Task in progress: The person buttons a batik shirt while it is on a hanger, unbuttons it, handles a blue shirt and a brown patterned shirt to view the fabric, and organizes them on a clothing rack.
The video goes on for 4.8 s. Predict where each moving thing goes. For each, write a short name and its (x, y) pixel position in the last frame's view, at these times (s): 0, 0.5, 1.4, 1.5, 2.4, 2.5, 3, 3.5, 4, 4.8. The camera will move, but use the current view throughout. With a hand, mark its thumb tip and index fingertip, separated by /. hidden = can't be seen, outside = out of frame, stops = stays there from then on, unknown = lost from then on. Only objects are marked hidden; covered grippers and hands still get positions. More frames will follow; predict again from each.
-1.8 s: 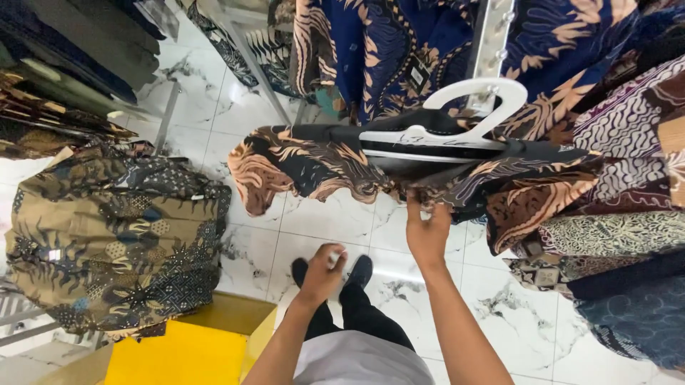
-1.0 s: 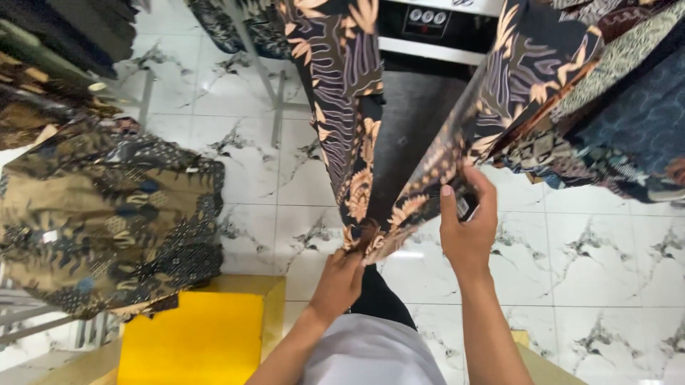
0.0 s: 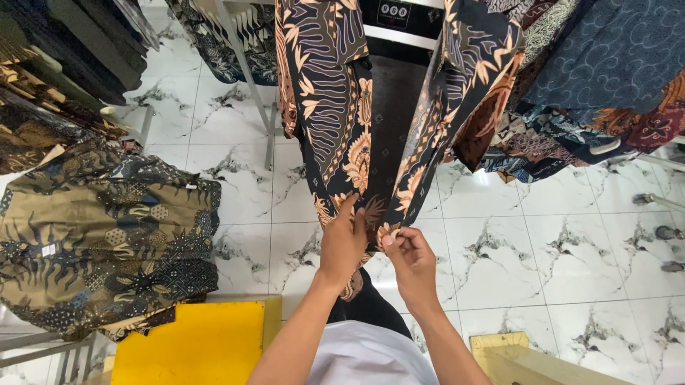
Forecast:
black and peach batik shirt with white hanger: (383, 123) (393, 115) (403, 102) (404, 101) (448, 95) (449, 92) (448, 89) (425, 81) (415, 84) (413, 83)
left hand: (361, 212)/(358, 197) (370, 198)/(373, 194) (403, 225)/(405, 224) (409, 220)/(413, 225) (481, 211)/(480, 211) (482, 208)/(485, 213) (472, 199)/(475, 207) (444, 189)/(445, 195) (422, 199)/(429, 196) (430, 186)/(428, 187)
right hand: (387, 238)/(390, 235) (388, 232)/(384, 233) (408, 233)/(410, 227) (413, 231)/(414, 226) (479, 218)/(477, 218) (483, 217)/(478, 216) (478, 207)/(477, 205) (449, 198)/(449, 193) (440, 195)/(438, 201) (442, 190)/(439, 198)

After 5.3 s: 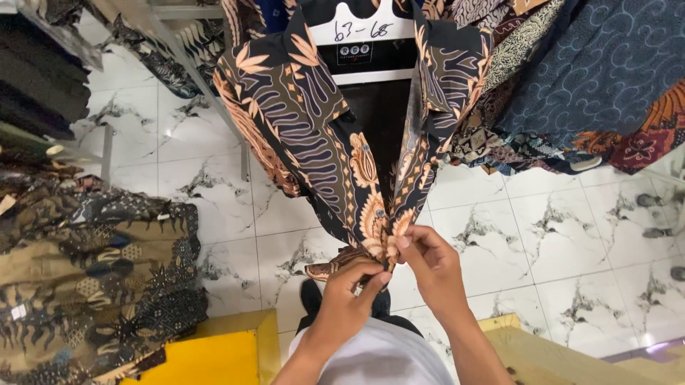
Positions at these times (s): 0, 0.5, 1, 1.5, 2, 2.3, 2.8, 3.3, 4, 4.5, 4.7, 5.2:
black and peach batik shirt with white hanger: (362, 139) (350, 139) (368, 127) (390, 122) (411, 108) (402, 105) (392, 113) (381, 111) (376, 112) (375, 105) stops
left hand: (387, 275)/(388, 276) (364, 273)/(366, 271) (371, 200)/(368, 193) (373, 195)/(376, 187) (414, 182)/(409, 185) (428, 191)/(424, 193) (421, 205)/(420, 203) (417, 217)/(411, 201) (392, 208)/(395, 203) (393, 203)/(400, 197) (394, 199)/(401, 198) (393, 197)/(395, 206)
right hand: (401, 240)/(398, 239) (391, 238)/(387, 242) (416, 249)/(417, 255) (441, 239)/(444, 246) (440, 209)/(436, 220) (443, 195)/(437, 198) (434, 215)/(421, 210) (411, 217)/(411, 213) (405, 208)/(403, 215) (408, 199)/(409, 210) (407, 202)/(408, 212) (404, 203)/(401, 207)

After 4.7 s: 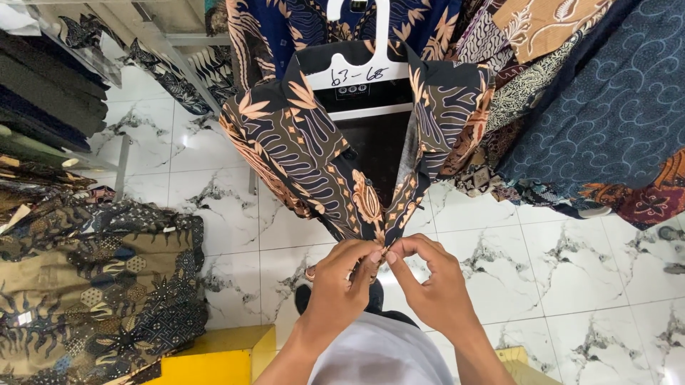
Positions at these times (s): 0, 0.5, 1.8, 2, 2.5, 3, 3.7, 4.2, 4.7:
black and peach batik shirt with white hanger: (359, 155) (359, 153) (372, 147) (375, 145) (371, 137) (368, 134) (361, 141) (364, 139) (375, 144)
left hand: (375, 255)/(384, 252) (377, 248)/(381, 255) (386, 214)/(380, 214) (357, 173)/(348, 163) (352, 165)/(359, 161) (376, 184)/(380, 185) (376, 191)/(380, 195) (380, 188)/(387, 181) (392, 199)/(400, 187)
right hand: (391, 255)/(392, 265) (388, 255)/(386, 258) (436, 214)/(429, 222) (428, 219)/(422, 224) (410, 220)/(412, 232) (394, 199)/(392, 208) (389, 204)/(389, 206) (387, 198)/(387, 191) (406, 193)/(408, 199)

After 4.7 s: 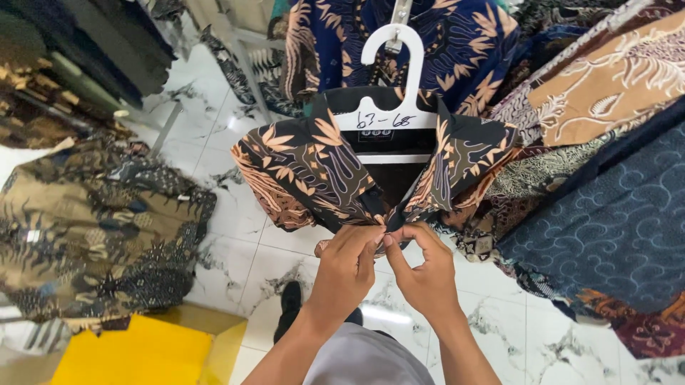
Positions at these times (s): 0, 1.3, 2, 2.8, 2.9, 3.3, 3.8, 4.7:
black and peach batik shirt with white hanger: (372, 182) (350, 161) (340, 154) (347, 154) (346, 152) (342, 152) (339, 152) (348, 145)
left hand: (371, 240)/(383, 230) (336, 215)/(343, 215) (316, 164)/(325, 156) (335, 148)/(335, 154) (335, 149)/(328, 161) (340, 175)/(334, 184) (337, 170)/(330, 178) (345, 167)/(347, 181)
right hand: (388, 238)/(389, 245) (380, 208)/(376, 212) (356, 213)/(355, 225) (348, 216)/(343, 223) (350, 212)/(344, 220) (356, 195)/(350, 198) (355, 195)/(345, 203) (379, 179)/(374, 185)

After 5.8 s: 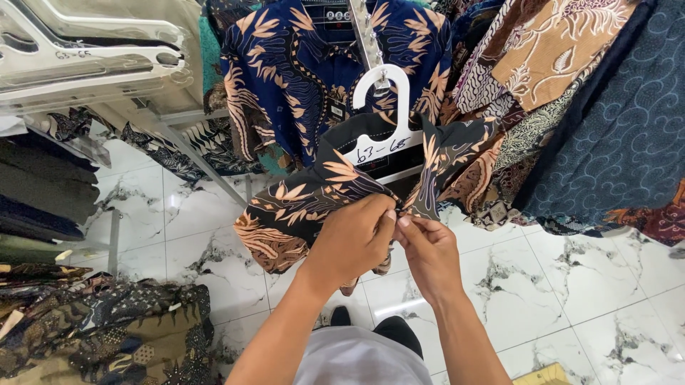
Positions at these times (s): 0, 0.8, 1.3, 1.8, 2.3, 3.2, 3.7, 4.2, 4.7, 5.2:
black and peach batik shirt with white hanger: (369, 192) (374, 191) (370, 194) (367, 192) (358, 183) (341, 180) (345, 185) (367, 184) (417, 203) (445, 202)
left hand: (388, 211)/(391, 222) (399, 211)/(397, 215) (386, 213)/(393, 224) (383, 209)/(389, 224) (252, 171)/(232, 133) (231, 185)/(231, 199) (232, 216)/(199, 213) (430, 251)/(433, 252) (421, 269)/(438, 277) (448, 286)/(465, 302)
right hand: (402, 219)/(401, 218) (418, 209)/(454, 205) (398, 218)/(404, 214) (399, 215)/(397, 218) (472, 167)/(498, 145) (473, 169)/(484, 161) (472, 163)/(471, 165) (488, 236)/(467, 239) (523, 245)/(519, 245) (521, 193)/(516, 208)

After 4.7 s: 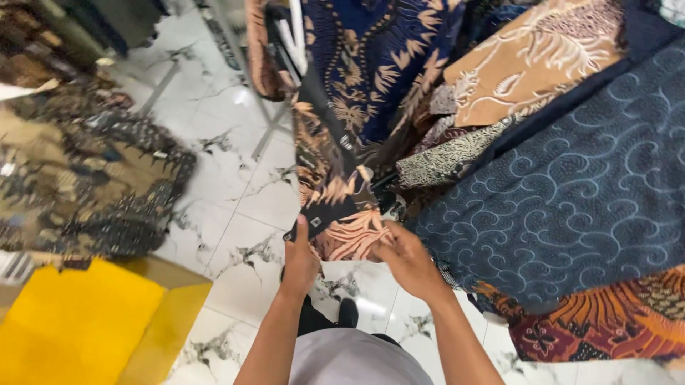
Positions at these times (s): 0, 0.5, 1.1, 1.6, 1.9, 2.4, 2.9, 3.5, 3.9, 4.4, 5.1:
black and peach batik shirt with white hanger: (326, 160) (331, 164) (314, 193) (346, 177) (359, 180) (343, 179) (340, 181) (330, 175) (339, 179) (335, 171) (324, 135)
left hand: (304, 226)/(319, 245) (281, 232)/(299, 264) (324, 283)/(345, 268) (327, 267)/(346, 294) (324, 261)/(337, 293) (324, 265)/(343, 262) (331, 263)/(343, 278) (321, 256)/(330, 257) (316, 248)/(328, 252) (337, 246)/(348, 267) (317, 202)/(328, 204)
right hand: (366, 244)/(361, 241) (406, 203)/(397, 217) (385, 254)/(403, 277) (389, 237)/(377, 258) (417, 246)/(409, 259) (406, 264)/(397, 297) (388, 281)/(379, 298) (375, 267)/(390, 245) (377, 247)/(370, 255) (397, 235)/(393, 251) (407, 199)/(407, 219)

